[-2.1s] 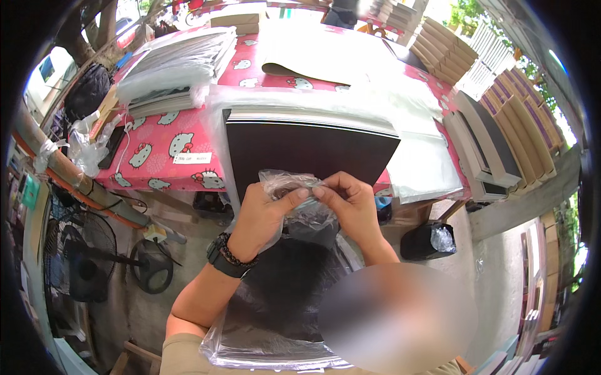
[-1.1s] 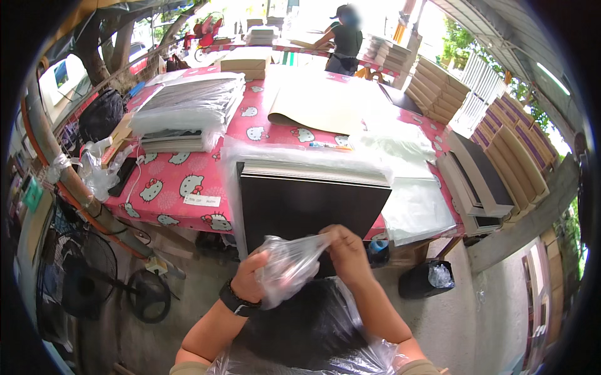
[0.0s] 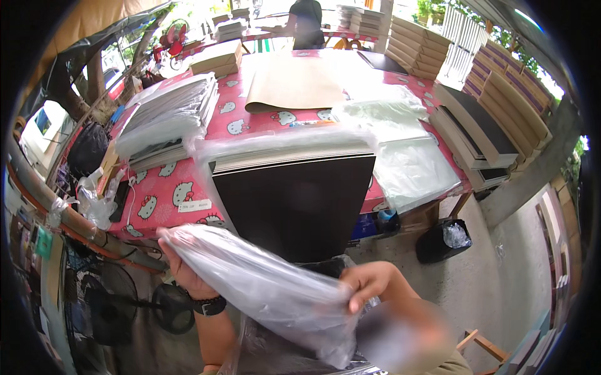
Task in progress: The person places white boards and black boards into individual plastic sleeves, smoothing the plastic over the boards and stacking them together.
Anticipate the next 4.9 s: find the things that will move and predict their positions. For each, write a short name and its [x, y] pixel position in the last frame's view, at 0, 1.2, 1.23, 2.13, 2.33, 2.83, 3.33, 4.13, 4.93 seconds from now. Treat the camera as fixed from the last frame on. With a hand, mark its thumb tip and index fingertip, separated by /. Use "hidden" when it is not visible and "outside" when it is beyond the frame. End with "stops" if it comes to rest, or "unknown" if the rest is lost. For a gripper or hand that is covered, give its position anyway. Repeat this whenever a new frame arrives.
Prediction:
clear plastic sleeve: [272, 291] [304, 235] [308, 238] [318, 317] [317, 329] stops
clear plastic sleeve: hidden hidden hidden hidden hidden [412, 169] [344, 280] [328, 249] [319, 254]
black board with white reverse: [296, 206] [327, 233] [326, 235] [316, 319] [317, 329] stops
left hand: [162, 240]/[186, 223] [202, 218]/[202, 216] [206, 224]/[208, 224] [245, 261]/[239, 258] [244, 271]/[240, 267] [233, 276]/[231, 273] [334, 264]/[330, 231] [317, 216]/[319, 210] [298, 219]/[308, 221]
right hand: [355, 315]/[354, 314] [391, 212]/[395, 215] [388, 214]/[388, 214] [356, 235]/[358, 234] [398, 196]/[399, 190] [435, 166]/[432, 167] [328, 236]/[330, 234] [328, 213]/[332, 219] [327, 216]/[329, 217]

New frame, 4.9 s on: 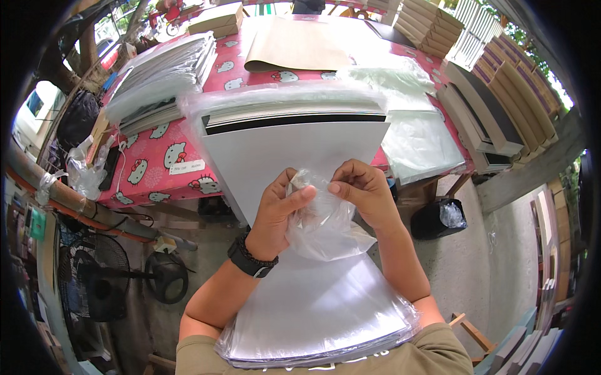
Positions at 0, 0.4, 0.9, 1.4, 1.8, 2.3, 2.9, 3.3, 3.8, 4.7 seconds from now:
clear plastic sleeve: [324, 220] [324, 223] [320, 225] [437, 176] [306, 234] [349, 242] [313, 179] [308, 195] [299, 174] [313, 242]
clear plastic sleeve: hidden hidden hidden [183, 235] [227, 237] [227, 237] [227, 237] [227, 237] [227, 237] hidden
white board with black reverse: [291, 157] [291, 157] [291, 157] [291, 157] [291, 157] [291, 157] [291, 157] [302, 198] [296, 183] [313, 242]
left hand: [304, 180]/[314, 183] [304, 181]/[310, 185] [298, 192]/[304, 190] [109, 220]/[97, 216] [281, 233]/[292, 226] [231, 271]/[257, 255] [223, 159]/[203, 132] [194, 175]/[200, 174] [228, 208]/[227, 202] [243, 229]/[241, 226]
right hand: [334, 179]/[336, 181] [329, 184]/[328, 186] [337, 182]/[331, 183] [501, 165]/[492, 164] [321, 243]/[320, 237] [381, 272]/[363, 265] [395, 143]/[394, 137] [394, 159]/[388, 161] [365, 197]/[363, 192] [348, 212]/[348, 209]

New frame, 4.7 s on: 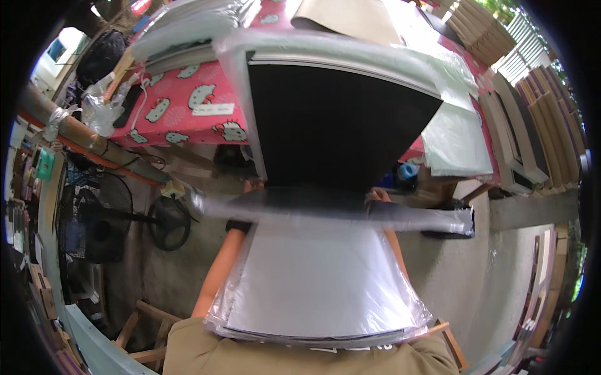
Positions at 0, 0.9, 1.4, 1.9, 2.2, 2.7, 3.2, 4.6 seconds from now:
clear plastic sleeve: [324, 211] [312, 271] [320, 274] stops
clear plastic sleeve: hidden [238, 170] [302, 184] [319, 170] [326, 163] [335, 157] [333, 158] [337, 189]
white board with black reverse: [324, 211] [312, 271] [320, 274] stops
left hand: [254, 188]/[252, 184] [198, 118]/[269, 114] [323, 149]/[319, 108] [319, 148]/[315, 128] [321, 145]/[319, 123] [331, 137]/[335, 139] [335, 144]/[337, 151] [330, 155]/[342, 172]
right hand: [364, 187]/[364, 184] [326, 216]/[315, 197] [330, 175]/[328, 169] [345, 153]/[350, 142] [346, 152]/[355, 138] [360, 146]/[358, 150] [360, 148]/[360, 147] [379, 144]/[372, 150]

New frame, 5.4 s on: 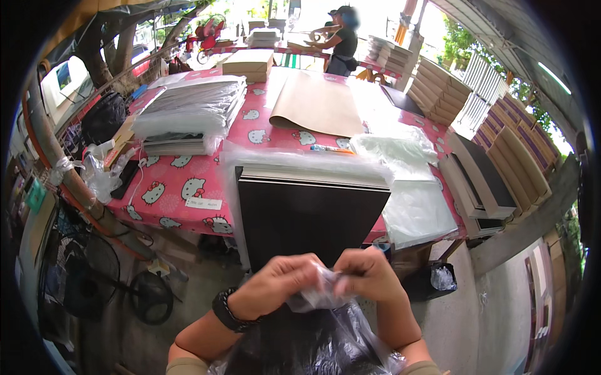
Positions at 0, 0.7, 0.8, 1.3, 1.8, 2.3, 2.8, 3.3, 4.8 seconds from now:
clear plastic sleeve: [317, 289] [356, 298] [353, 295] [364, 298] [362, 252] [389, 226] [371, 249] [305, 277] [294, 342]
black board with white reverse: [308, 220] [308, 220] [308, 220] [308, 220] [308, 220] [326, 245] [343, 257] [302, 277] [294, 342]
white board: hidden hidden hidden hidden hidden hidden [326, 206] [326, 206] [303, 204]
stack of black and white boards in plastic wrap: [313, 173] [313, 173] [313, 173] [313, 173] [313, 173] [313, 173] [313, 173] [313, 173] [296, 167]
left hand: [312, 272]/[322, 279] [276, 290]/[288, 296] [260, 263]/[276, 273] [245, 307]/[291, 291] [234, 245]/[244, 208] [233, 212]/[236, 187] [216, 221]/[225, 216] [237, 268]/[242, 275] [271, 271]/[268, 257]
right hand: [336, 285]/[338, 280] [422, 249]/[403, 239] [417, 254]/[400, 245] [434, 256]/[406, 233] [402, 264]/[400, 244] [386, 230]/[392, 210] [405, 249]/[397, 247] [352, 279]/[349, 276] [349, 265]/[347, 243]

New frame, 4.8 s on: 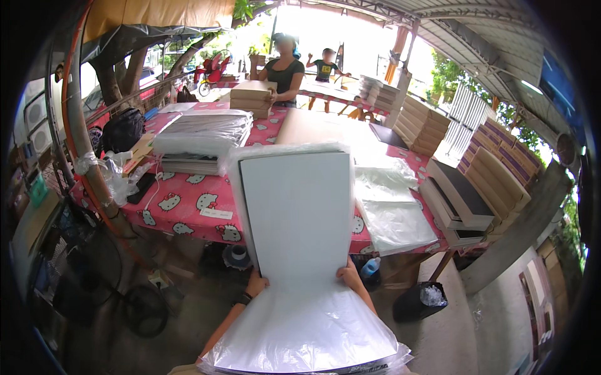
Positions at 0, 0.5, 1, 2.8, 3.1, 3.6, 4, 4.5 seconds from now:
clear plastic sleeve: hidden hidden hidden [395, 225] [395, 225] [393, 224] [390, 191] [315, 233]
white board: [299, 217] [289, 221] [304, 231] [309, 233] [310, 233] [304, 236] [309, 182] [309, 182]
stack of black and white boards in plastic wrap: [293, 187] [283, 187] [303, 198] [299, 200] [292, 197] [289, 195] [305, 187] [305, 187]
left hand: [268, 282]/[265, 270] [273, 290]/[272, 285] [254, 289]/[252, 281] [253, 299]/[254, 296] [248, 299]/[248, 292] [246, 300]/[247, 290] [213, 235]/[194, 221] [314, 203]/[312, 201]
right hand: [339, 273]/[336, 254] [342, 274]/[339, 254] [326, 292]/[328, 272] [326, 302]/[329, 284] [357, 275]/[357, 270] [400, 228]/[401, 228] [411, 198]/[411, 192] [323, 199]/[327, 194]

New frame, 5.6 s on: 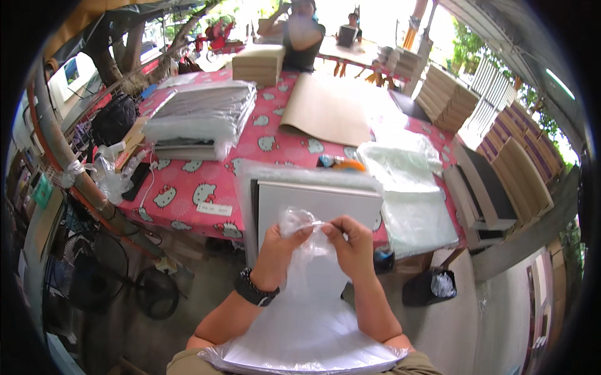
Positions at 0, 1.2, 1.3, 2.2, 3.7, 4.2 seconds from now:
clear plastic sleeve: [308, 253] [303, 259] [306, 260] [296, 290] [305, 240] [316, 268]
white board: [317, 208] [317, 208] [317, 208] [317, 208] [310, 236] [318, 263]
left hand: [308, 226]/[309, 223] [297, 236]/[305, 228] [283, 226]/[291, 218] [265, 299]/[276, 293] [253, 194]/[252, 170] [244, 233]/[247, 233]
right hand: [325, 228]/[329, 229] [328, 240]/[322, 234] [351, 234]/[343, 230] [332, 310]/[332, 309] [381, 216]/[380, 198] [389, 247]/[382, 243]

